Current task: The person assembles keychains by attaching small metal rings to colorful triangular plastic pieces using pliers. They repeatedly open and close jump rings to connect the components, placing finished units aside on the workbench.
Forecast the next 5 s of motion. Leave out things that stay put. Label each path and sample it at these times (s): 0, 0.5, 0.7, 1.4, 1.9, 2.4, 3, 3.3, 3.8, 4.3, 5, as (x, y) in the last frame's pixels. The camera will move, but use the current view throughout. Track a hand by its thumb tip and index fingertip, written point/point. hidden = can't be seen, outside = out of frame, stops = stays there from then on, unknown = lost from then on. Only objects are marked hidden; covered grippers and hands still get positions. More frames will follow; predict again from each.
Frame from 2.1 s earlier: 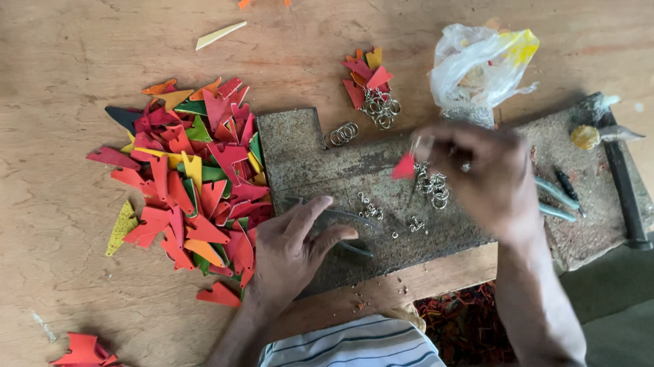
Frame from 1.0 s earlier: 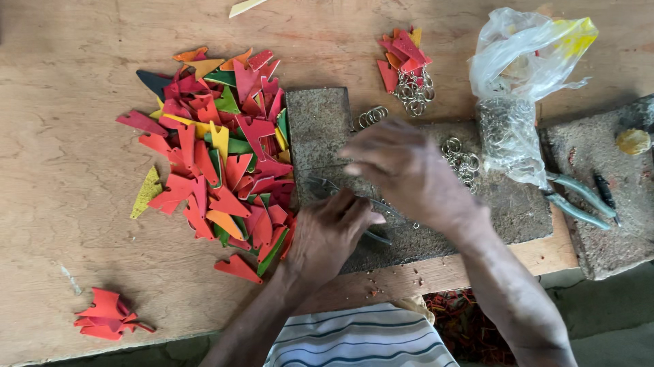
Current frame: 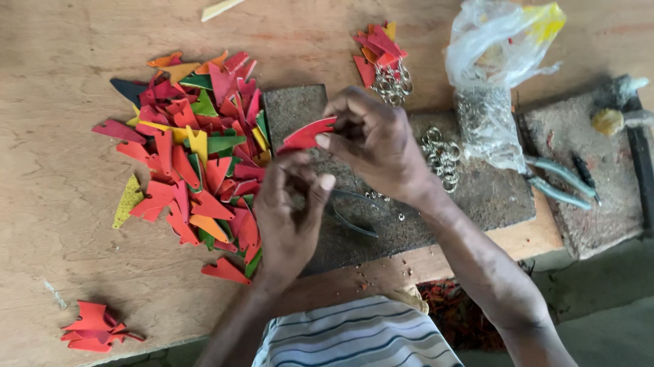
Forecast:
red notched triangular piece: (309, 134) (334, 168) (335, 183) (341, 185) (341, 199) (340, 193) (352, 205) (344, 205) (330, 205) (339, 205) (346, 212)
red notched triangular piece: (289, 149) (300, 127) stops
small metal jump ring: hidden hidden hidden hidden (372, 192) (361, 188) (363, 188) (363, 189) (359, 189) (367, 198) (364, 197)
left hand: (327, 178)/(309, 159) (334, 187)/(316, 161) (339, 194)/(320, 168) (349, 193)/(351, 165) (354, 195)/(356, 180) (356, 192)/(355, 178) (361, 197)/(356, 185) (360, 198)/(358, 184) (359, 197)/(362, 180) (364, 206)/(362, 198) (357, 201)/(362, 200)
right hand: (323, 134)/(330, 120) (348, 177)/(346, 168) (353, 195)/(353, 184) (421, 199)/(416, 206) (386, 182)/(382, 194) (367, 180)/(374, 165) (372, 188)/(372, 183) (374, 190)/(371, 183) (370, 201)/(373, 187) (376, 209)/(380, 194) (448, 164)/(445, 160)

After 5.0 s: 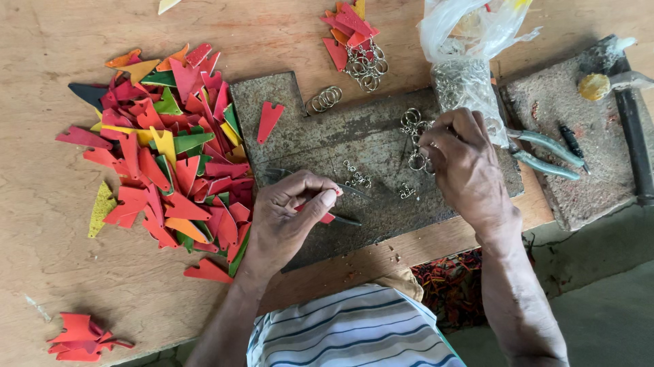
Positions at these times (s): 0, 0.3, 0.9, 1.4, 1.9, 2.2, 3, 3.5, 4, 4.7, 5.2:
gray metal slip-joint pliers: (335, 202) (335, 202) (335, 202) (335, 202) (335, 202) (335, 202) (335, 202) (335, 202) (335, 202) (337, 167) (339, 145)
red notched triangular piece: (321, 208) (323, 212) (320, 208) (320, 208) (321, 207) (320, 206) (322, 209) (318, 219) (318, 222) hidden hidden
metal key ring with chain: (420, 161) (404, 156) (346, 165) (338, 167) (343, 162) (341, 167) (338, 174) hidden hidden hidden hidden
small metal jump ring: (339, 191) (338, 190) (331, 180) (328, 180) (331, 179) (329, 179) (326, 180) hidden hidden (301, 176) (328, 188)
left hand: (332, 195)/(337, 194) (329, 194)/(336, 191) (321, 186)/(328, 181) (320, 186)/(328, 178) (321, 189)/(328, 180) (320, 188)/(327, 178) (320, 190)/(328, 180) (319, 198)/(321, 159) (321, 204)/(331, 191) (297, 179)/(293, 170) (299, 178)/(293, 171)
right hand: (428, 150)/(423, 146) (408, 164)/(410, 156) (366, 167)/(357, 156) (358, 167)/(349, 157) (362, 162)/(355, 154) (362, 166)/(352, 156) (332, 184)/(329, 177) (325, 189)/(330, 181) (347, 194)/(333, 188) (322, 222)/(317, 183) (346, 162)/(346, 166)

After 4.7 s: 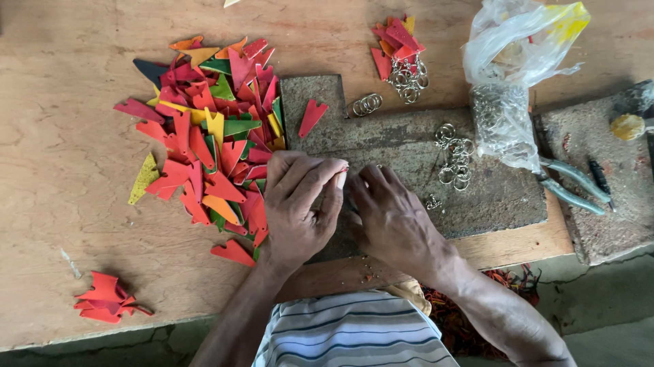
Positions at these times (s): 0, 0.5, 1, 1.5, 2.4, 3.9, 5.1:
gray metal slip-joint pliers: (374, 170) (377, 147) (414, 134) (460, 119) (409, 187) (402, 188) (410, 186)
red notched triangular piece: hidden hidden (358, 201) (363, 206) (340, 195) hidden hidden
small metal jump ring: (345, 168) (368, 183) (389, 196) (380, 189) (364, 175) (369, 180) (376, 176)
left hand: (340, 172)/(340, 161) (342, 170)/(340, 162) (386, 206)/(388, 194) (388, 209)/(390, 201) (358, 183)/(357, 170) (356, 199)/(367, 173) (367, 195)/(377, 170)
right hand: (351, 218)/(351, 180) (382, 163)/(380, 167) (400, 161)/(389, 150) (431, 141)/(429, 130) (420, 204)/(409, 191) (420, 194)/(418, 168) (428, 203)/(413, 163)

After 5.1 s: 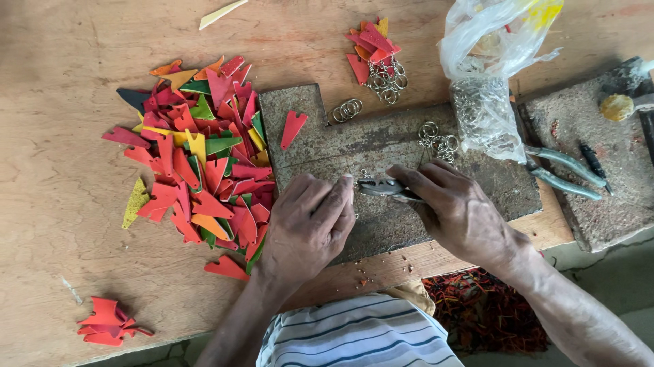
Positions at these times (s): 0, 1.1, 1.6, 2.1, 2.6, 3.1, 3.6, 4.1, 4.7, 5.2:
gray metal slip-joint pliers: (390, 189) (411, 164) (397, 165) (386, 159) (389, 157) (410, 149) (399, 176) stops
small metal jump ring: (356, 181) hidden hidden hidden hidden hidden (387, 191) (392, 194) stops
left hand: (347, 200)/(351, 175) (362, 209)/(364, 174) (361, 196)/(361, 177) (363, 211)/(372, 193) (366, 204)/(367, 186) (366, 200)/(367, 181) (377, 209)/(382, 193) (386, 211)/(389, 195) stops
right hand: (412, 204)/(392, 165) (377, 193)/(376, 190) (386, 197)/(380, 189) (389, 204)/(390, 202) (388, 201)/(387, 194) (402, 203)/(385, 180) (390, 168)/(382, 137) (374, 165)/(379, 146) (372, 163)/(381, 142) (379, 150)/(382, 160)

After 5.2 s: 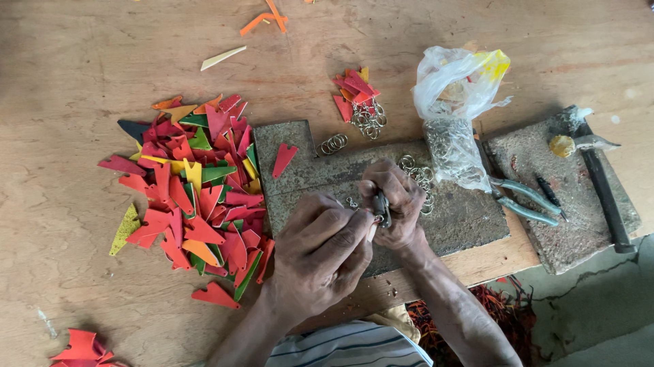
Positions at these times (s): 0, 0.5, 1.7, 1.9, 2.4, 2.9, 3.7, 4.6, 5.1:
gray metal slip-joint pliers: (382, 207) (382, 208) (379, 206) (412, 195) (391, 211) (382, 210) (357, 185) (368, 229) (379, 219)
red notched triangular piece: hidden hidden hidden hidden (329, 229) (320, 237) (316, 219) (316, 229) (315, 234)
small metal jump ring: (378, 218) (378, 219) hidden hidden hidden hidden (346, 201) (333, 196) (335, 199)
left hand: (368, 233)/(370, 216) (368, 233)/(370, 216) (350, 229)/(349, 210) (344, 225)/(345, 209) (352, 238)/(346, 215) (343, 221)/(350, 215) (346, 214)/(346, 202) (325, 209)/(326, 191) (328, 206)/(336, 212)
right hand: (362, 180)/(365, 190) (360, 179)/(367, 190) (373, 202)/(364, 160) (373, 218)/(368, 204) (359, 222)/(359, 214) (354, 217)/(352, 211) (351, 205)/(354, 209) (364, 247)/(348, 239) (374, 236)/(360, 236)

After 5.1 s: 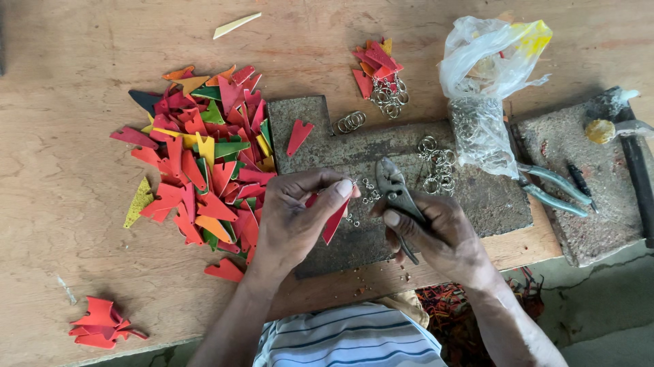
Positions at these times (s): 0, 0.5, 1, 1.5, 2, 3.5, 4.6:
gray metal slip-joint pliers: (400, 201) (390, 229) (397, 235) (395, 225) (385, 200) (374, 200) (380, 180)
red notched triangular piece: (332, 214) (326, 211) hidden hidden hidden hidden (328, 200)
small metal jump ring: (356, 178) (358, 181) (371, 191) (370, 191) (349, 175) (349, 175) (345, 164)
left hand: (347, 185)/(355, 191) (346, 189)/(350, 173) (360, 208)/(366, 186) (359, 207)/(366, 183) (344, 186)/(345, 173) (345, 190)/(346, 172) (341, 172)/(345, 174)
right hand: (393, 218)/(377, 217) (397, 240)/(369, 255) (408, 250)/(389, 273) (408, 235)/(401, 262) (391, 217)/(373, 202) (377, 216)/(374, 202) (379, 201)/(366, 193)

